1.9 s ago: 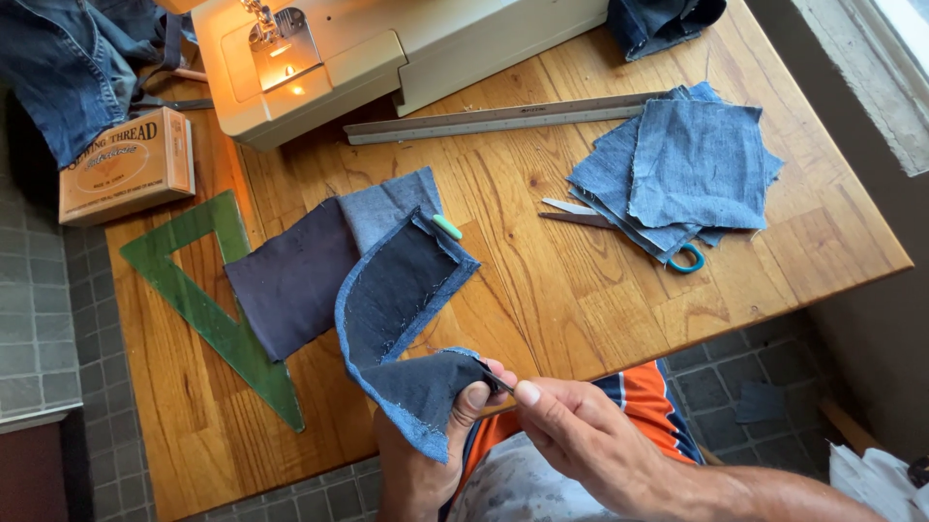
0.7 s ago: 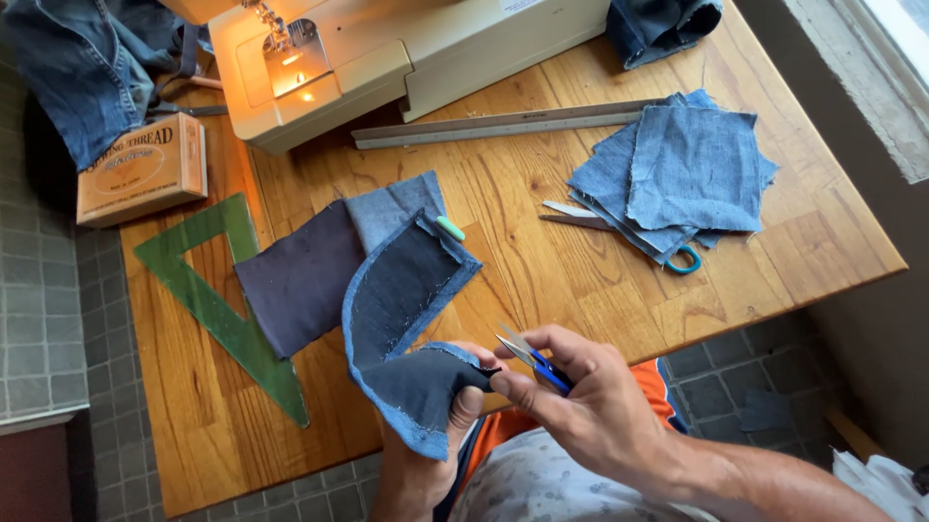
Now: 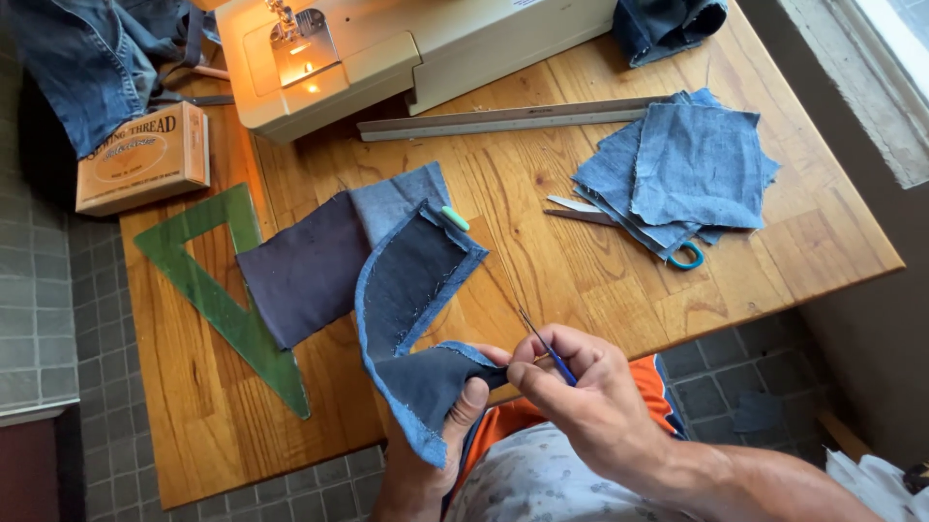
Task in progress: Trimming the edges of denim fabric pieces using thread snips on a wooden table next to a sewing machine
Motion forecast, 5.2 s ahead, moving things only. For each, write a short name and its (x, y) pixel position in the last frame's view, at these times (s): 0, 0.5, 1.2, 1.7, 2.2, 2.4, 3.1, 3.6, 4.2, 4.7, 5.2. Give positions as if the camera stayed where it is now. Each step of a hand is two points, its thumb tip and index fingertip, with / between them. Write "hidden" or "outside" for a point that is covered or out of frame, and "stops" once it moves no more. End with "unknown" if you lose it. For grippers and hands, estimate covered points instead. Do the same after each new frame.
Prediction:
blue thread snips: (552, 352) (532, 372) (511, 379) (505, 376) (505, 370) (507, 369) (506, 368) (502, 372) (502, 368) (502, 366) (511, 366)
left hand: (480, 377)/(503, 362) (490, 377)/(480, 382) (493, 375)/(481, 388) (496, 376)/(496, 377) (495, 369)/(486, 379) (493, 369)/(485, 379) (490, 369)/(484, 370) (494, 372)/(491, 377) (490, 372)/(490, 374) (496, 379)/(498, 386) (490, 393)/(477, 404)
right hand: (512, 364)/(522, 378) (539, 387)/(548, 432) (526, 386)/(557, 431) (523, 382)/(559, 427) (523, 381)/(556, 425) (522, 380)/(554, 424) (524, 377)/(549, 426) (520, 378)/(549, 425) (521, 377)/(550, 423) (518, 372)/(552, 421) (530, 368)/(552, 426)

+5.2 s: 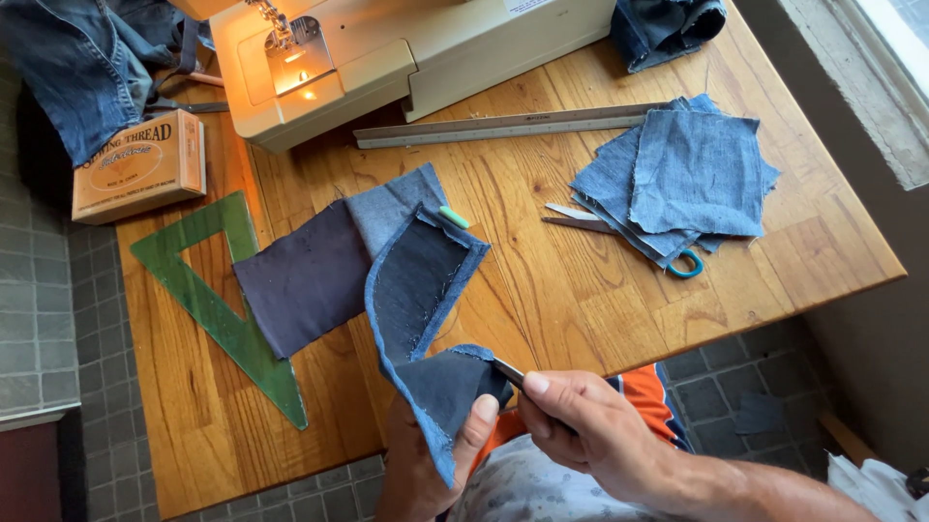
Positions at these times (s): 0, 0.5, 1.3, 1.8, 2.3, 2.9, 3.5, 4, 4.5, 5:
denim strip with dark lining: (405, 326) (409, 323) (409, 325) (407, 320) (398, 279) (439, 296) (442, 289) (440, 299) (433, 300) (429, 307)
blue thread snips: (511, 374) (504, 374) (504, 372) (514, 354) (502, 329) (510, 352) (560, 344) (566, 352) (558, 345) (526, 381)
left hand: (489, 402)/(476, 412) (488, 379)/(501, 381) (491, 382)/(459, 428) (485, 392)/(488, 383) (399, 317)/(421, 308) (401, 318)/(337, 252) (355, 301)/(430, 291) (511, 366)/(461, 390) (492, 359)/(490, 361) (484, 362)/(463, 391)
right hand: (530, 377)/(552, 435) (520, 392)/(550, 438) (516, 384)/(548, 431) (489, 367)/(511, 380) (489, 339)/(485, 325) (502, 373)/(498, 361) (529, 347)/(539, 360) (533, 352)/(541, 362) (534, 355)/(542, 377) (523, 406)/(537, 417)

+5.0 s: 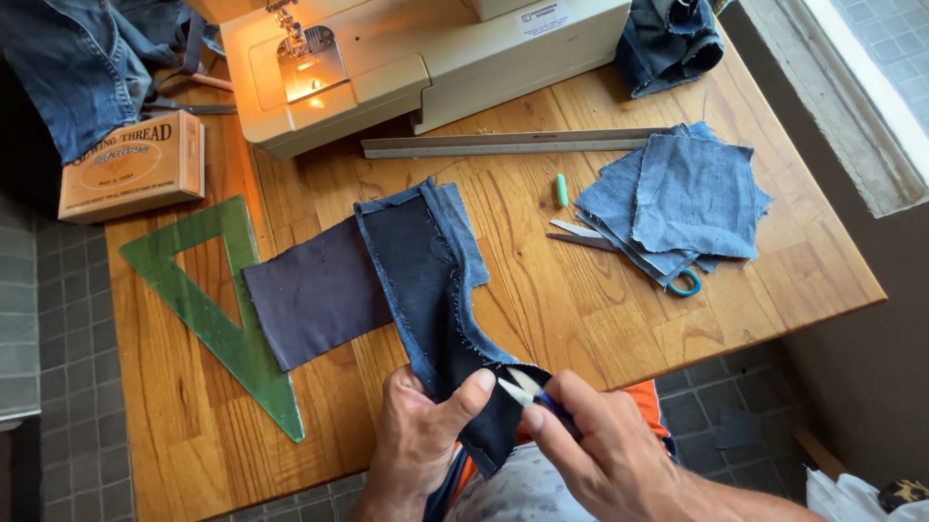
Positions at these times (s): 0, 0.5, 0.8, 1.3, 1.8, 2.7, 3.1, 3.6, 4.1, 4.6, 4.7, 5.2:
blue thread snips: (533, 394) (524, 383) (524, 379) (522, 376) (511, 372) (520, 381) (519, 378) (513, 372) (557, 387) (549, 331) (549, 330) (537, 341)
left hand: (492, 375)/(470, 404) (495, 372)/(470, 407) (497, 372)/(466, 407) (498, 369)/(478, 402) (495, 381)/(518, 367) (502, 374)/(506, 382) (499, 372)/(510, 366) (496, 372)/(514, 370) (496, 375)/(514, 372) (489, 379)/(486, 366) (489, 379)/(490, 368) (488, 359)/(488, 342)
right hand: (531, 419)/(542, 431) (527, 408)/(546, 418) (525, 403)/(546, 412) (522, 402)/(548, 411) (531, 372)/(547, 428) (534, 388)/(547, 433) (531, 386)/(551, 433) (526, 394)/(537, 430) (522, 403)/(531, 388) (516, 349)/(524, 361) (518, 344)/(523, 354) (518, 357)/(525, 366)

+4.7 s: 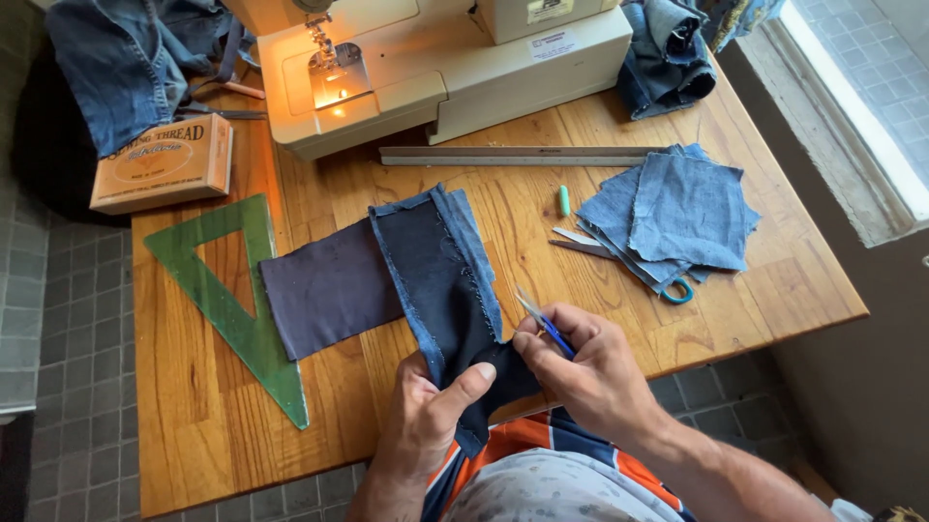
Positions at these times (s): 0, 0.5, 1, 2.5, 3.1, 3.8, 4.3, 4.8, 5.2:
denim strip with dark lining: (447, 313) (445, 304) (447, 300) (432, 259) (428, 239) (423, 237) (414, 247) stops
blue thread snips: (547, 326) (535, 336) (531, 334) (525, 314) (511, 278) (507, 278) (506, 281) (502, 277) (497, 274)
left hand: (489, 370)/(489, 361) (488, 350)/(488, 337) (497, 349)/(499, 333) (490, 288)/(473, 284) (484, 260)/(476, 248) (482, 262)/(472, 259) (473, 264)/(465, 259) (471, 265)/(459, 261) (468, 264)/(457, 253)
right hand: (517, 338)/(522, 349) (516, 350)/(523, 360) (509, 345)/(521, 361) (535, 326)/(561, 358) (525, 284)/(546, 331) (523, 282)/(553, 327) (522, 287)/(541, 334) (517, 285)/(537, 332) (512, 284)/(535, 329)

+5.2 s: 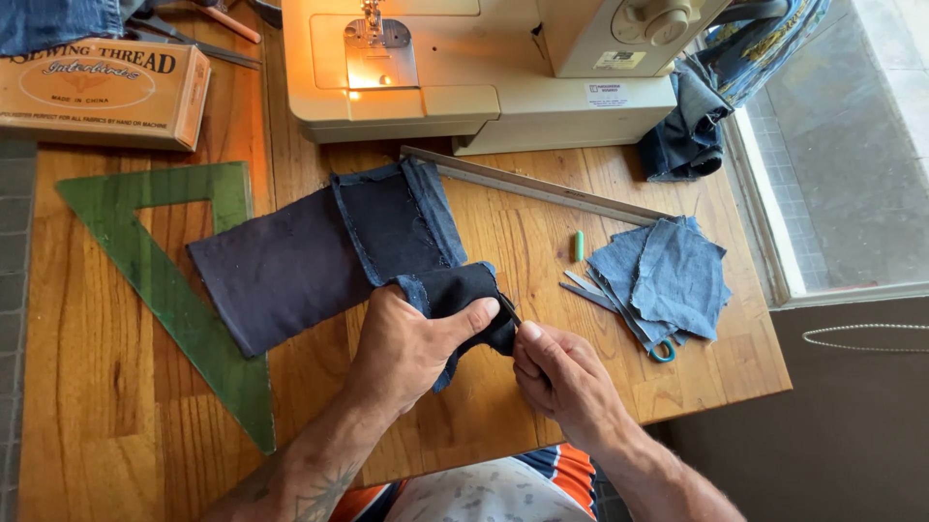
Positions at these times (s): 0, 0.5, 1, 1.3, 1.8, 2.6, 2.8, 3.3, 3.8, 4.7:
denim strip with dark lining: (427, 271) (431, 274) (447, 275) (449, 285) (445, 269) (448, 280) (444, 274) (442, 272) (437, 270) (431, 270)
blue thread snips: (511, 312) (564, 326) (562, 311) (551, 322) (540, 323) (552, 307) (548, 323) (532, 342) (509, 336) (506, 331)
left hand: (493, 302)/(479, 286) (497, 308)/(488, 304) (507, 328)/(502, 319) (504, 327)/(501, 333) (491, 320)/(492, 304) (504, 330)/(494, 300) (497, 323)/(485, 303) (488, 311)/(476, 293) stops
right hand: (528, 327)/(541, 373) (525, 331)/(531, 330) (532, 316)/(531, 323) (522, 330)/(524, 339) (509, 332)/(510, 342) (515, 322)/(519, 332) (508, 324)/(514, 339) (541, 360)/(555, 402) (530, 346)/(542, 398) (527, 346)/(547, 392)

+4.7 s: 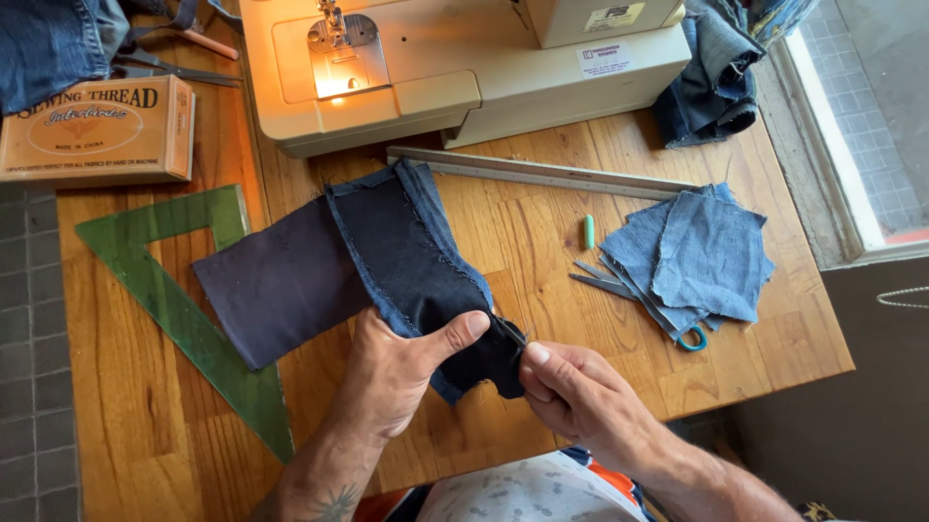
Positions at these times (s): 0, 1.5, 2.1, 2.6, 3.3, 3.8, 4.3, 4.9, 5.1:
denim strip with dark lining: (421, 280) (418, 274) (431, 281) (434, 286) (436, 287) (441, 297) (441, 289) stops
blue thread snips: (511, 334) (513, 334) (560, 293) (547, 308) (539, 304) (557, 307) (577, 290) (518, 338) (518, 337)
left hand: (484, 316)/(467, 298) (481, 315)/(465, 299) (499, 321)/(475, 307) (499, 322)/(478, 300) (481, 342)/(465, 347) (499, 334)/(488, 307) (492, 327)/(473, 297) (490, 324)/(472, 308) (491, 325)/(473, 311)
right hand: (532, 348)/(559, 395) (534, 348)/(558, 394) (522, 313)/(523, 314) (516, 321)/(513, 322) (518, 322)/(525, 332) (520, 323)/(527, 334) (574, 304)/(555, 330) (543, 349)/(562, 403) (543, 348)/(561, 400)

